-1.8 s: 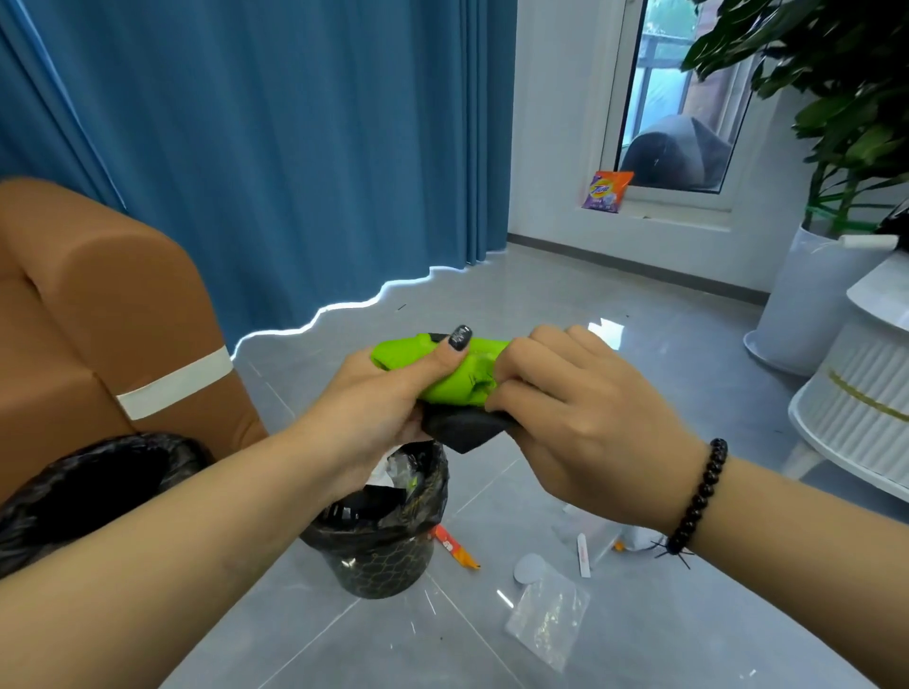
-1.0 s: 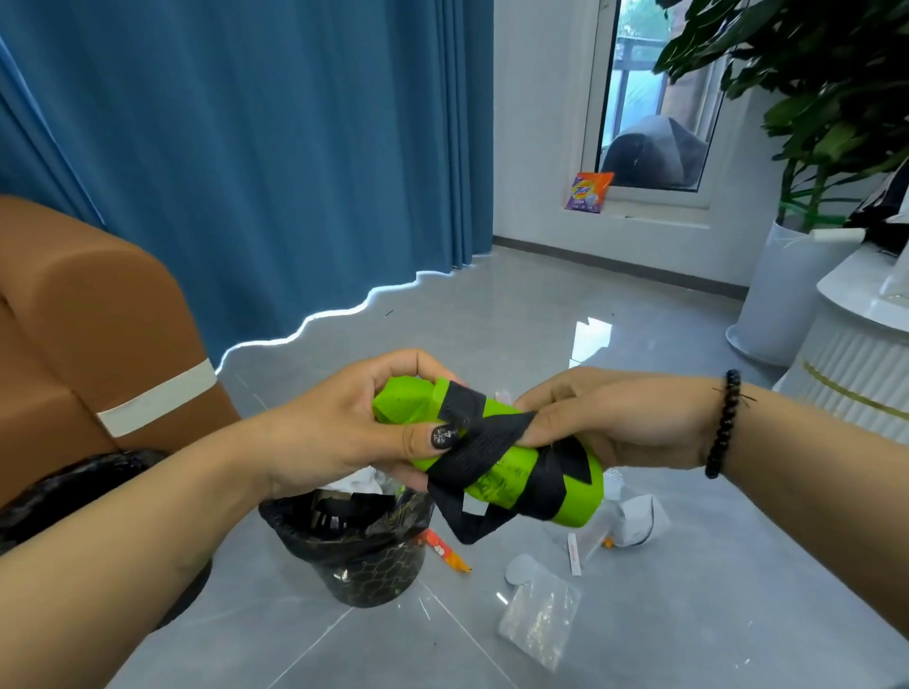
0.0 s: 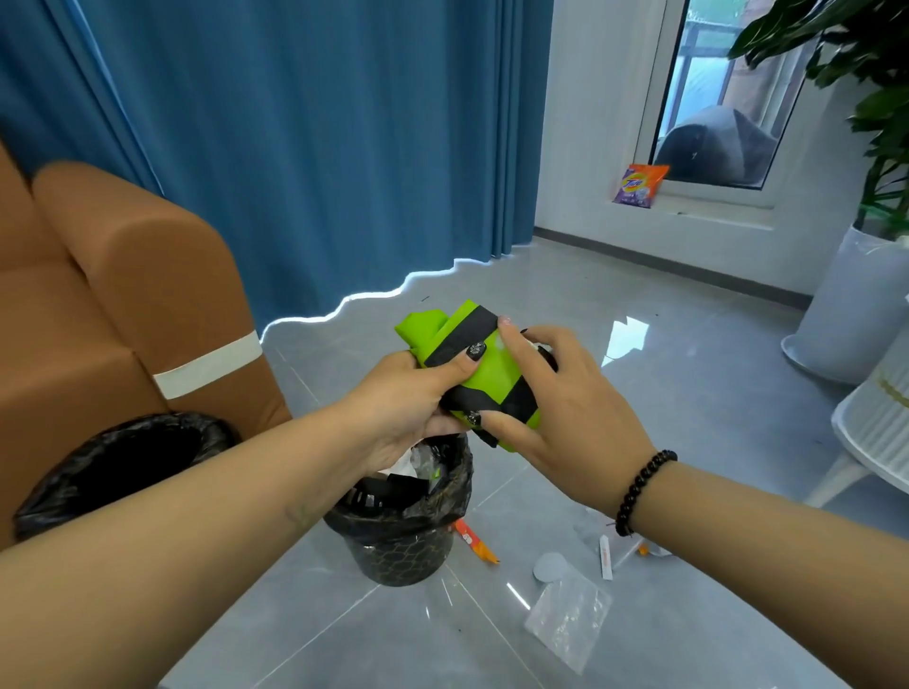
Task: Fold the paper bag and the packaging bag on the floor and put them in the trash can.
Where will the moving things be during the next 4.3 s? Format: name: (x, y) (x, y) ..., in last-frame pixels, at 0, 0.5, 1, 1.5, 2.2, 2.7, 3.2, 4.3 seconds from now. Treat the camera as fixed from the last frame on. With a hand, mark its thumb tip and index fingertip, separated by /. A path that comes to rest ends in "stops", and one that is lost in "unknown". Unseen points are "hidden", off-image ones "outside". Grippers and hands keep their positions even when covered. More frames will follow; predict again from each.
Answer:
green bag with black handles: (472, 367) (388, 408) (418, 455) (416, 501) (424, 470) stops
trash can with black liner: (401, 511) (401, 511) (401, 511) (374, 483) (379, 480) (385, 476) (418, 456) (416, 455)
clear plastic bag: (570, 618) (570, 618) (570, 618) (570, 618) (570, 618) (560, 624) (548, 597) (520, 577)
left hand: (477, 356)/(482, 362) (395, 394)/(384, 384) (421, 449)/(396, 434) (431, 502)/(403, 488) (436, 451)/(425, 438) (443, 499)/(453, 478) (447, 517)/(463, 507) (484, 551)/(499, 541)
right hand: (480, 412)/(501, 318) (502, 499)/(492, 436) (458, 461)/(482, 440) (444, 477)/(450, 475) (520, 537)/(521, 525) (601, 653)/(547, 595) (571, 607)/(557, 575) (540, 553)/(534, 537)

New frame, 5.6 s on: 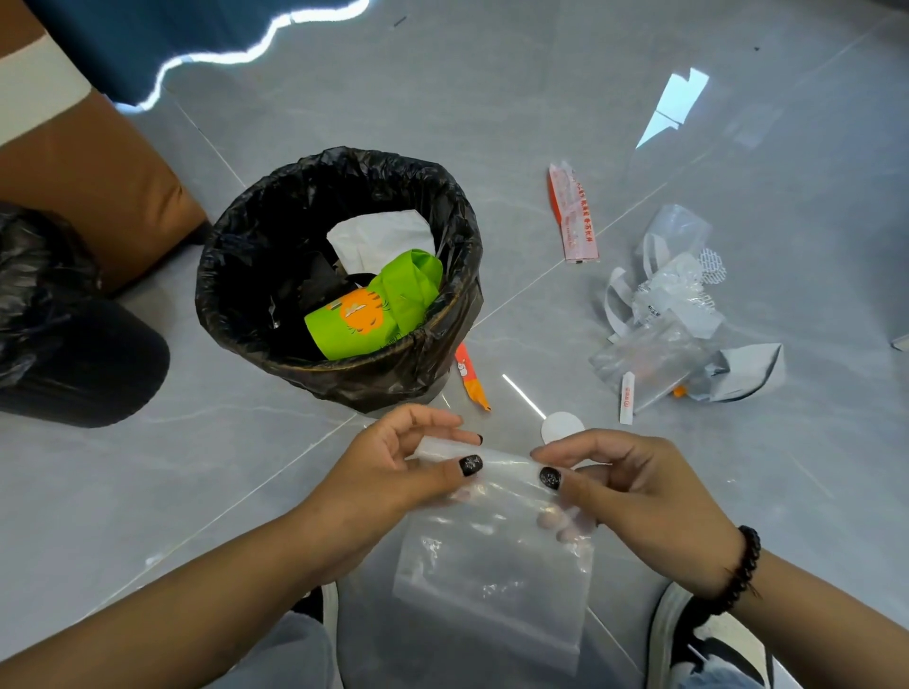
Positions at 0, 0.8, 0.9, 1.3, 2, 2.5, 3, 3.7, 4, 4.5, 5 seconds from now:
trash can with black liner: (341, 280) (341, 280) (341, 280) (341, 280) (341, 280) (341, 280) (341, 280) (341, 280) (341, 280) (331, 277) (318, 276)
clear plastic bag: (497, 551) (511, 512) (519, 514) (511, 494) (454, 377) (257, 285) (291, 296) (292, 318) (288, 329) (282, 346) (282, 346)
round white paper disc: (562, 428) (562, 428) (562, 428) (562, 428) (562, 428) (562, 428) (562, 428) (561, 431) (555, 433) (545, 429) (426, 217)
left hand: (472, 470)/(466, 431) (461, 444)/(476, 435) (462, 448)/(483, 445) (481, 468)/(483, 455) (420, 376)/(425, 341) (232, 266)/(248, 232) (282, 299)/(284, 286) (296, 318)/(281, 343) (351, 354)/(347, 330) (357, 369)/(377, 347) (368, 359)/(383, 347)
right hand: (547, 476)/(535, 461) (554, 472)/(547, 459) (551, 477)/(542, 464) (557, 469)/(548, 456) (540, 394)/(538, 385) (517, 409)/(487, 392) (548, 471)/(517, 468) (563, 435)/(563, 403) (571, 454)/(561, 413) (551, 430)/(559, 417) (426, 214)/(429, 207)

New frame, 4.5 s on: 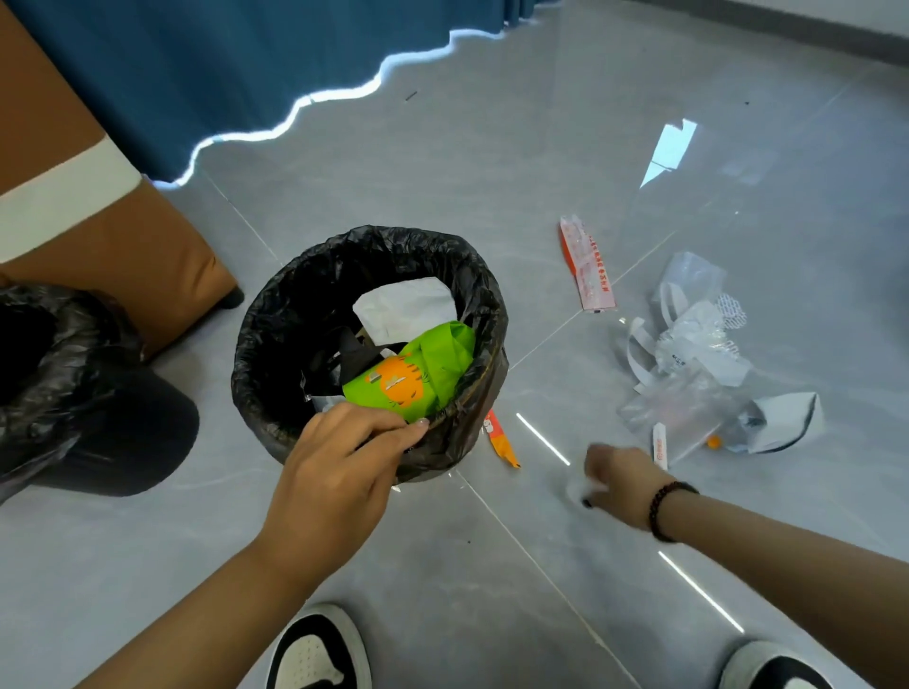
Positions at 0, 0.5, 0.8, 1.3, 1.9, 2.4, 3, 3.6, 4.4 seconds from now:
trash can with black liner: (369, 352) (358, 353) (353, 354) (342, 355) (350, 358) (350, 358) (350, 358) (350, 358) (522, 383)
round white paper disc: (581, 490) (461, 292) hidden hidden hidden hidden hidden hidden hidden
orange and red wrapper strip: (500, 440) (500, 440) (500, 440) (496, 450) (494, 436) (548, 526) (359, 306) (588, 368) (588, 368)
left hand: (396, 441)/(415, 418) (408, 432)/(421, 418) (396, 442)/(416, 419) (378, 440)/(394, 419) (439, 464)/(431, 395) (557, 578)/(528, 435) (344, 293)/(350, 282) (462, 440)/(435, 382) (498, 494)/(531, 486)
right hand: (586, 490)/(595, 477) (458, 288)/(460, 281) (463, 296)/(447, 279) (494, 462)/(524, 443) (559, 457)/(558, 468) (596, 546)/(587, 551) (565, 537)/(554, 536) (599, 514)/(595, 520) (641, 502)/(645, 463)

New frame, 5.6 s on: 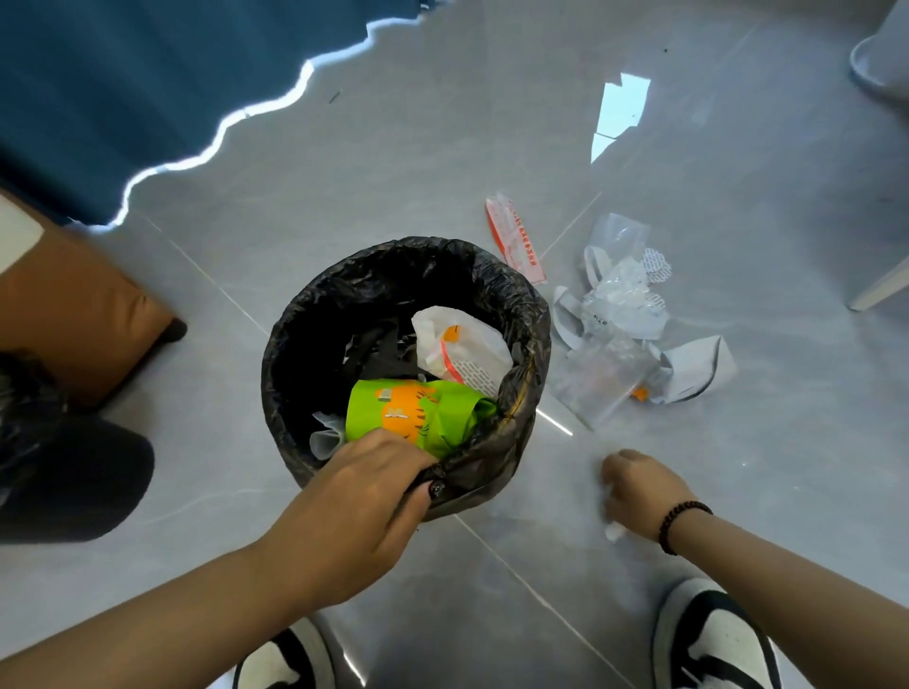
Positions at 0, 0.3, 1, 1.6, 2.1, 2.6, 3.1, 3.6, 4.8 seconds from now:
trash can with black liner: (406, 375) (403, 375) (399, 375) (397, 376) (391, 362) (303, 352) (236, 375) stops
small white paper sachet: (615, 527) (623, 529) (612, 425) (465, 372) (465, 372) hidden hidden hidden hidden
frosted plastic bag: (602, 378) (602, 378) (602, 378) (602, 378) (596, 386) (542, 447) (478, 495) (478, 501) (455, 489)
left hand: (432, 484)/(436, 478) (429, 484)/(432, 475) (427, 486)/(434, 478) (416, 483)/(431, 470) (403, 465)/(413, 456) (348, 434)/(342, 452) (418, 450)/(434, 437) (413, 469)/(417, 446) (394, 460)/(418, 441)
right hand: (609, 489)/(605, 477) (611, 534)/(594, 496) (608, 432)/(624, 431) (605, 344)/(612, 336) (611, 391)/(618, 382) (551, 431)/(542, 388) (487, 461)/(478, 438) (522, 468)/(501, 433) (501, 466)/(486, 449)

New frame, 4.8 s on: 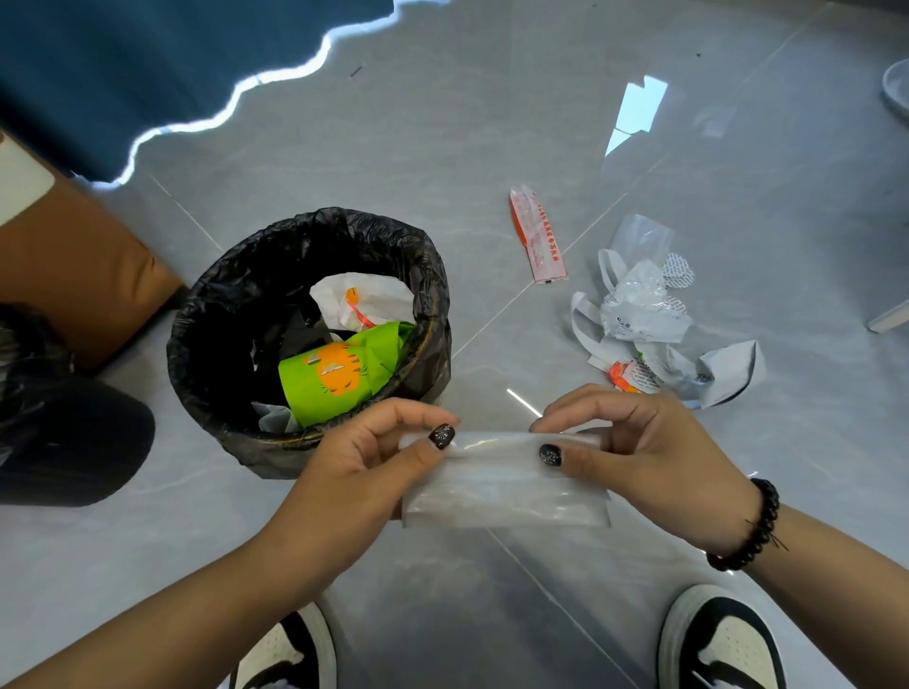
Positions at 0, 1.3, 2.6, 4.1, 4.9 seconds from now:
trash can with black liner: (308, 342) (308, 342) (308, 342) (340, 338) (312, 351)
frosted plastic bag: (506, 480) (479, 423) hidden (351, 262) (351, 262)
white printed bag with handles: (706, 374) (706, 374) (706, 374) (682, 296) (611, 348)
round printed seal disc: (641, 376) (641, 376) (641, 376) (677, 376) (558, 497)
left hand: (445, 446)/(466, 429) (440, 427)/(452, 425) (331, 305)/(291, 288) (423, 399)/(415, 399) (510, 513)/(575, 451)
right hand: (552, 460)/(535, 441) (520, 422)/(510, 410) (463, 424)/(435, 378) (759, 241)/(738, 233) (703, 246)/(655, 236)

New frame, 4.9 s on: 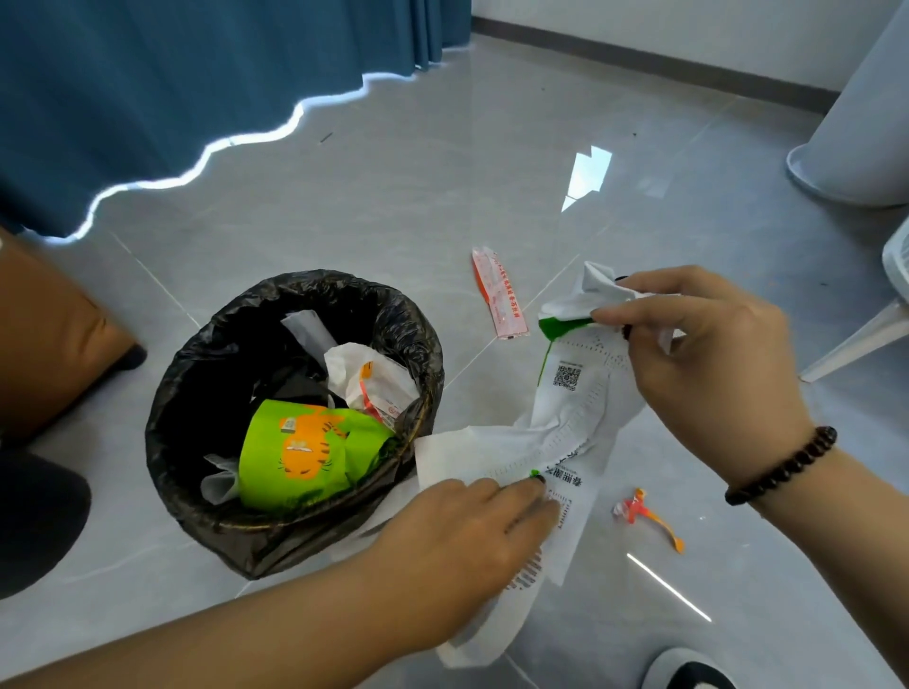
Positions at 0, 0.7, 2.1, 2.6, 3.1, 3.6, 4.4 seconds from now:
round printed seal disc: (523, 568) (342, 337) hidden hidden hidden hidden hidden
left hand: (475, 590)/(537, 519) (345, 353)/(339, 342) unknown
right hand: (640, 323)/(597, 316) (666, 325)/(622, 319) unknown

